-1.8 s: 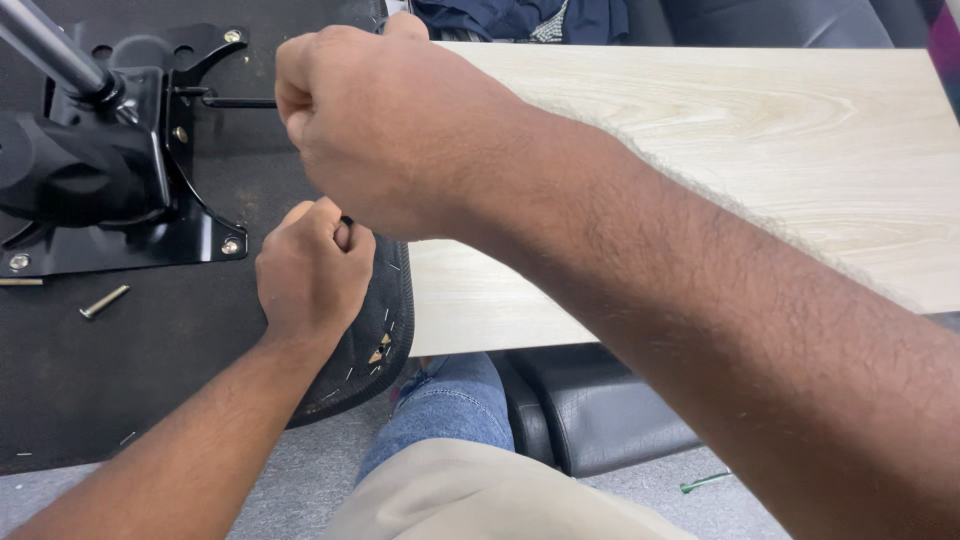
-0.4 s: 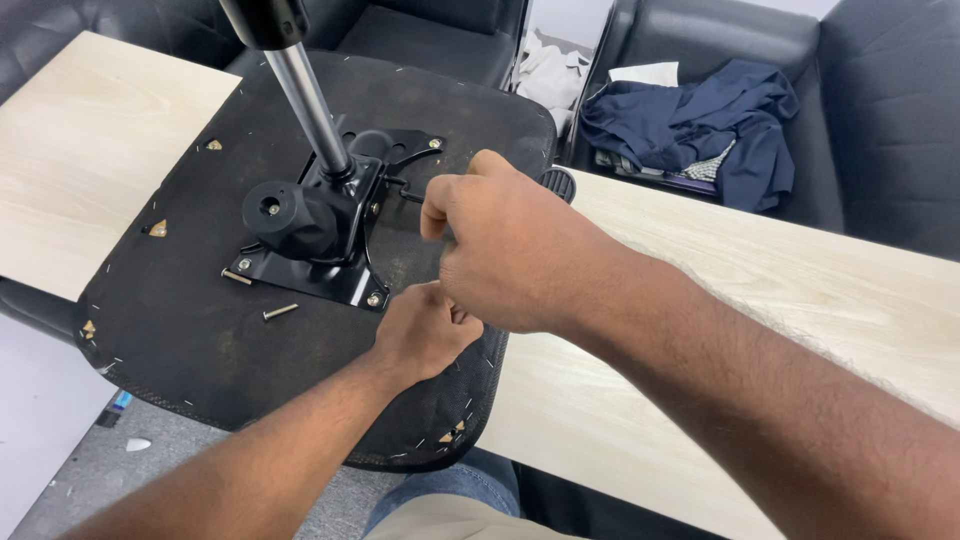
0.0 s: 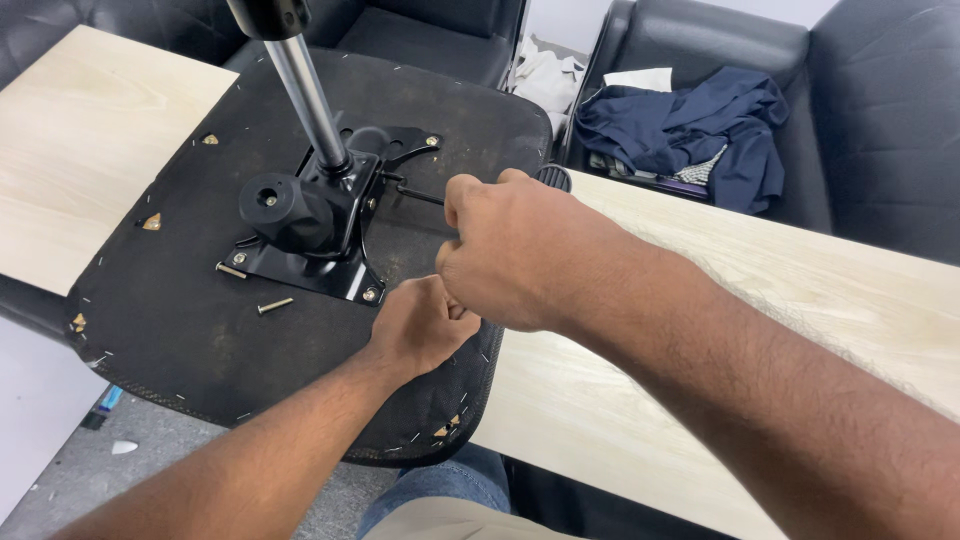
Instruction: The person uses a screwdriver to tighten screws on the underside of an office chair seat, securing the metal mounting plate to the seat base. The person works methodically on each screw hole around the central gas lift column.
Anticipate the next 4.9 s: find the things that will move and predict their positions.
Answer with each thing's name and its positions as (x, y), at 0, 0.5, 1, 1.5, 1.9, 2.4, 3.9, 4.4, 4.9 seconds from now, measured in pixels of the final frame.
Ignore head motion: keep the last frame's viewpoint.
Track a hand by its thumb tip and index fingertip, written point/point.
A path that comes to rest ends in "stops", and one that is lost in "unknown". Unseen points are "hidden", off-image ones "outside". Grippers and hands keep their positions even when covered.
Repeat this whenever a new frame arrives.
red and black screwdriver: hidden (451, 282) (437, 287) (458, 284) (456, 284) (478, 277) (466, 286) (460, 277) (451, 278)
left hand: (478, 312)/(453, 328) (481, 299)/(464, 302) (483, 302)/(470, 302) (480, 322)/(468, 315) (464, 326)/(450, 324) (471, 330)/(462, 329) (450, 320)/(444, 318) stops
right hand: (467, 257)/(476, 221) (424, 244)/(450, 236) (430, 255)/(433, 248) (438, 244)/(450, 240) (441, 247)/(451, 260) (450, 252)/(458, 251) (452, 283)/(448, 276) (434, 264)/(434, 257) (442, 258)/(435, 252)

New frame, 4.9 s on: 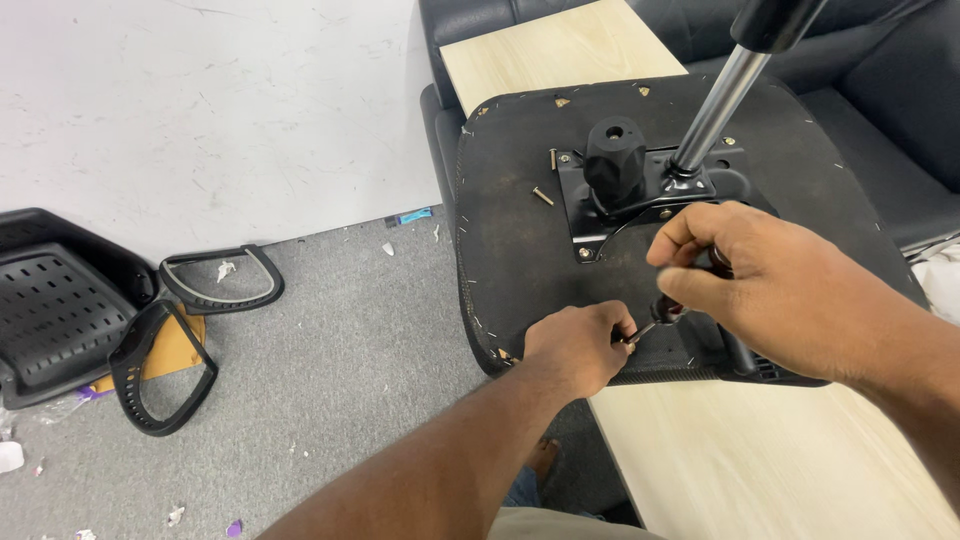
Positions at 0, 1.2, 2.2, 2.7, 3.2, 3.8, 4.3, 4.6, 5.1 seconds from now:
red and black screwdriver: (670, 306) (683, 288) (682, 299) (688, 290) (668, 301) (668, 299) (680, 273) (679, 280) (676, 269)
right hand: (682, 282)/(680, 278) (712, 267)/(689, 253) (682, 253)/(657, 227) (708, 274)/(692, 250) (679, 280)/(674, 258) (645, 239)/(659, 199) (684, 242)/(668, 210) (687, 222)/(676, 217) (689, 218)/(681, 208)

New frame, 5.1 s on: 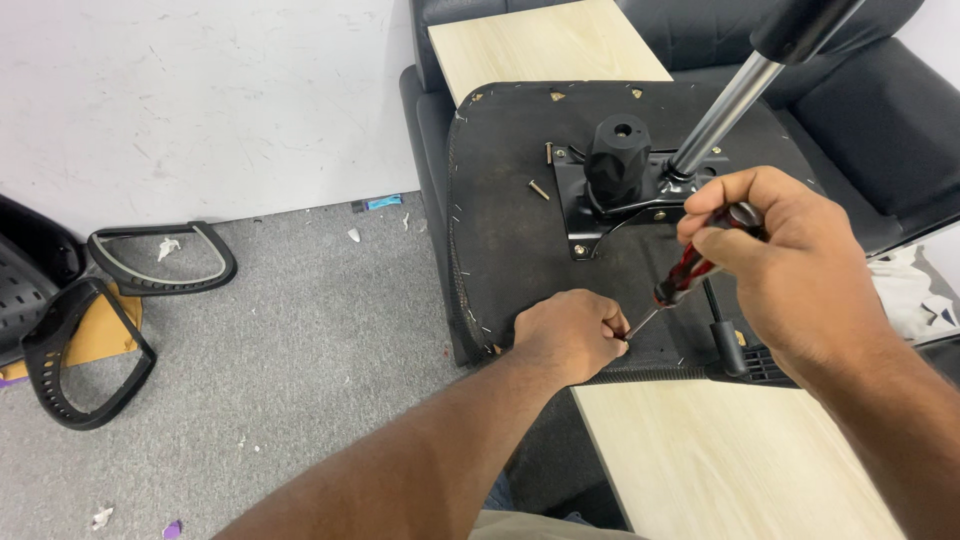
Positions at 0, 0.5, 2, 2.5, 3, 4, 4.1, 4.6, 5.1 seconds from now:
red and black screwdriver: (684, 273) (685, 295) (666, 354) (666, 342) (646, 361) (660, 340) (680, 338) (676, 362) (699, 347)
metal screw: (621, 341) hidden hidden (603, 344) (592, 343) (609, 368) (610, 370) hidden hidden
black star-shaped chair base: hidden hidden (836, 64) (836, 64) outside hidden hidden outside outside
left hand: (622, 351)/(620, 341) (622, 355)/(621, 347) (584, 368)/(589, 359) (602, 357)/(611, 350) (938, 93)/(790, 208) (605, 365)/(631, 365) (597, 368)/(616, 367) (589, 383)/(592, 360) (615, 374)/(590, 358)
right hand: (701, 224)/(693, 213) (678, 226)/(662, 202) (712, 326)/(733, 325) (699, 314)/(707, 321) (686, 315)/(708, 341) (667, 330)/(694, 300) (667, 340)/(692, 322) (674, 367)/(693, 349) (686, 347)/(714, 317)

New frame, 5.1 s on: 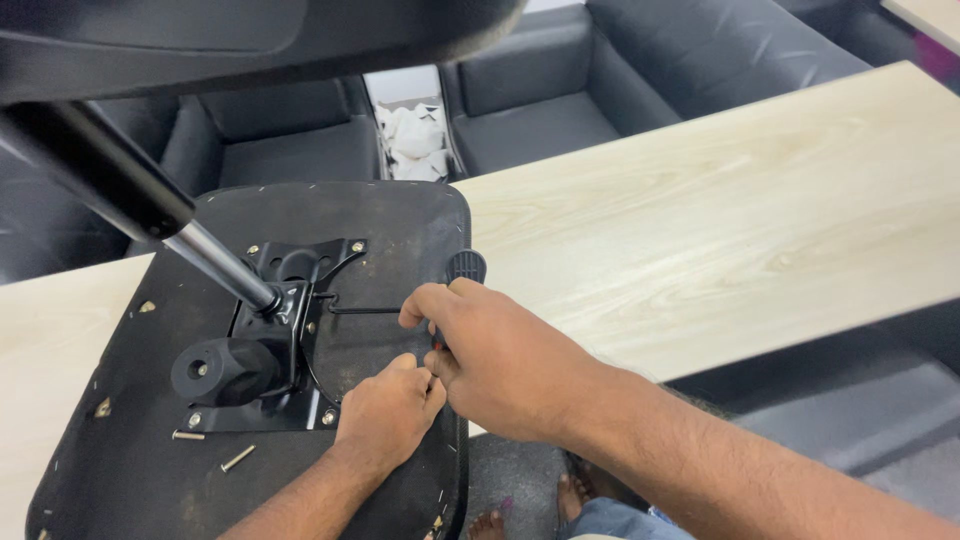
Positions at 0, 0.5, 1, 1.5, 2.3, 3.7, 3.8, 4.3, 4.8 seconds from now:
red and black screwdriver: (438, 342) (478, 332) (492, 348) (498, 355) (457, 319) (445, 319) stops
left hand: (443, 382)/(425, 400) (441, 386)/(427, 387) (440, 385)/(416, 391) (439, 403)/(430, 389) (448, 391)/(422, 394) (436, 394)/(436, 388) (441, 394)/(433, 387) (439, 388)/(428, 385) (438, 396)/(433, 386)
right hand: (437, 356)/(413, 320) (470, 324)/(461, 298) (489, 353)/(483, 343) (505, 364)/(500, 352) (464, 326)/(461, 314) (451, 319)/(453, 311) stops

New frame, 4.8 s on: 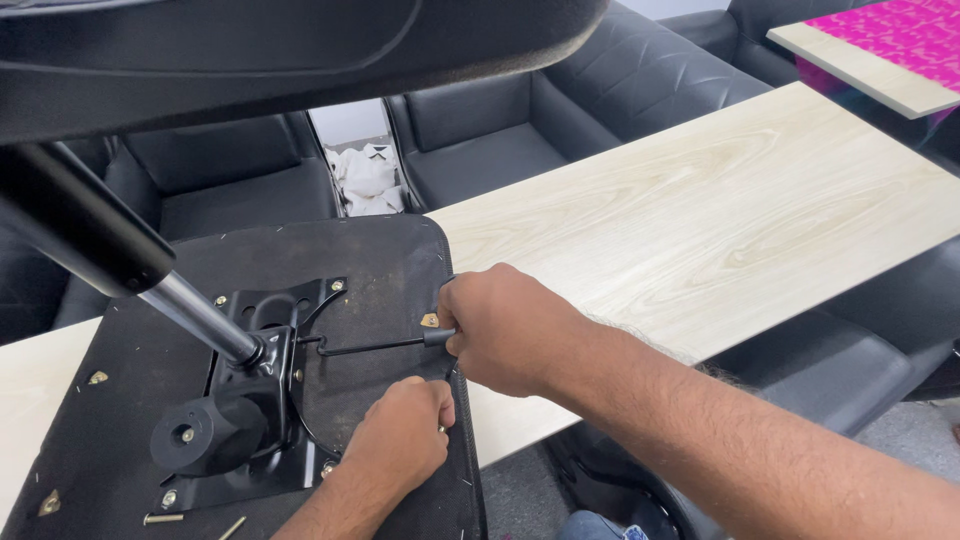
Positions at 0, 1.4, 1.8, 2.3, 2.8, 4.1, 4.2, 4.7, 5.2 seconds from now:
red and black screwdriver: (453, 360) (452, 365) (450, 368) (455, 364) (451, 365) (447, 378) (448, 382) (447, 386) (445, 391)
left hand: (444, 435)/(437, 425) (434, 425)/(420, 426) (439, 430)/(417, 441) (442, 424)/(425, 431) (446, 436)/(422, 451) (439, 425)/(423, 424) (435, 426)/(425, 426) (437, 432)/(431, 422) (428, 431)/(414, 424)
right hand: (459, 346)/(458, 339) (464, 335)/(461, 334) (459, 333)/(453, 327) (459, 335)/(453, 323) (453, 341)/(453, 331) (458, 373)/(462, 358) (460, 376)/(463, 362) (446, 407)/(459, 379) (450, 396)/(459, 376)

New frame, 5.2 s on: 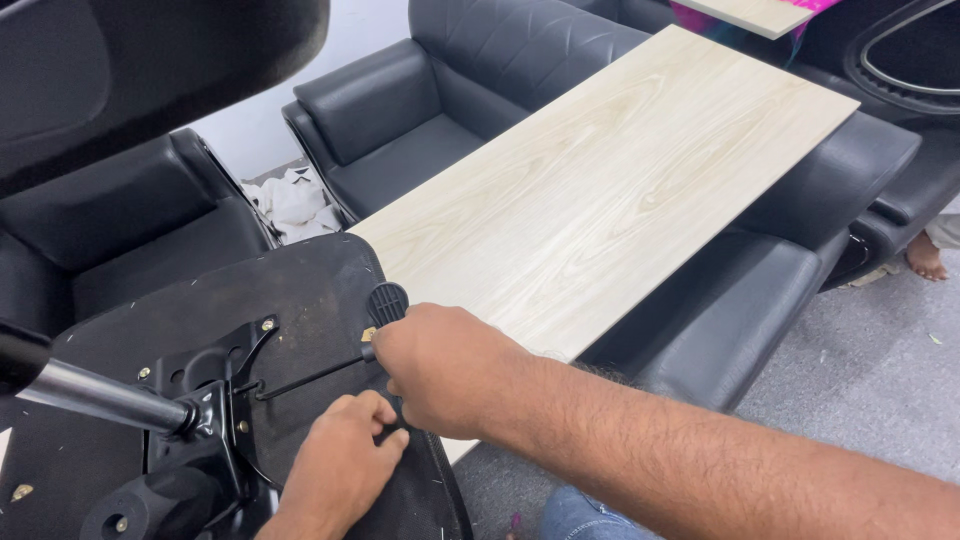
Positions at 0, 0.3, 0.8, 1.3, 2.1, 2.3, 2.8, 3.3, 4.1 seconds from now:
red and black screwdriver: (401, 391) (400, 393) hidden hidden (386, 386) (385, 376) (390, 374) (392, 368) (382, 370)
left hand: (399, 434)/(385, 430) (405, 426)/(385, 435) (404, 437)/(398, 441) (409, 440)/(407, 431) (401, 422)/(415, 450) (390, 444)/(417, 451) (416, 437)/(424, 425) (422, 415)/(415, 431) (421, 457)/(419, 444)
right hand: (406, 395)/(412, 374) (403, 378)/(408, 362) (378, 359)/(367, 335) (371, 353)/(362, 325) (366, 353)/(366, 330) (368, 354)/(375, 336) (367, 350)/(371, 330) (366, 350)/(362, 320) (349, 371)/(348, 336)

